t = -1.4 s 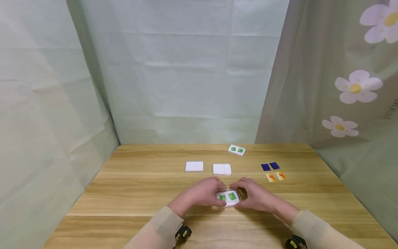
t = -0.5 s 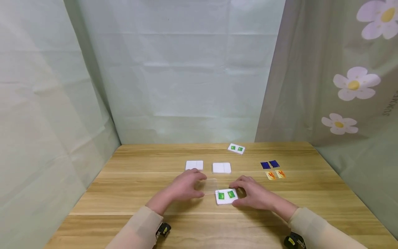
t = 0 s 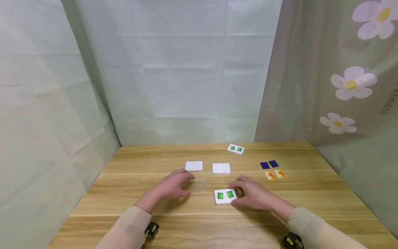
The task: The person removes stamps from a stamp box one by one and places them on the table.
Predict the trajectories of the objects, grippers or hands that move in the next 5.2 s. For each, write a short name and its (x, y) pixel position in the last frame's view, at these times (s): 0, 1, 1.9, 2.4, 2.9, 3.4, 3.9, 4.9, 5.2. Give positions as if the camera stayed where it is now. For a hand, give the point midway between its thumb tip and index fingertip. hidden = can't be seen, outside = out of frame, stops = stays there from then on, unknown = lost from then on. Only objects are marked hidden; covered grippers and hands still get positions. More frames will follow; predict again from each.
clear plastic lid: (195, 186) (187, 188) hidden hidden (184, 187) stops
green stamp: (230, 194) (228, 191) (229, 190) (229, 190) (229, 190) (229, 190) (229, 190) (230, 185) (235, 180)
left hand: (185, 187) (178, 188) (209, 192) stops
right hand: (222, 197) (221, 194) (221, 193) (222, 192) (222, 192) (221, 191) (222, 189) (225, 183) (228, 178)

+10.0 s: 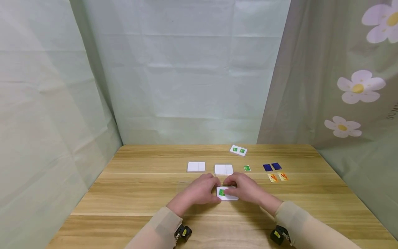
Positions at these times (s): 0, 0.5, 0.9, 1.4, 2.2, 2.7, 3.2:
green stamp: (222, 192) (222, 193) (222, 191) (224, 189) (226, 187) (231, 185) (243, 178)
right hand: (217, 190) (216, 192) (217, 192) (217, 190) (221, 187) (226, 183) (238, 176)

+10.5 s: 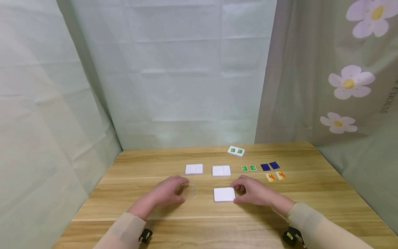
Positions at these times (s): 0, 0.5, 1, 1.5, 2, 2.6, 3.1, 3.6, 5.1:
white stamp box base: (225, 195) (224, 195) (224, 195) (224, 194) (223, 195) (223, 195) (223, 195) (223, 195) (200, 190)
clear plastic lid: (187, 190) (187, 191) (187, 190) (197, 188) (214, 190) (223, 193) (223, 193) (223, 194) (200, 190)
left hand: (180, 192) (177, 190) (177, 189) (186, 188) (204, 189) (213, 193) (214, 195) (215, 196) (190, 192)
right hand: (225, 197) (225, 196) (225, 197) (225, 197) (224, 197) (224, 194) (225, 196) (226, 196) (202, 193)

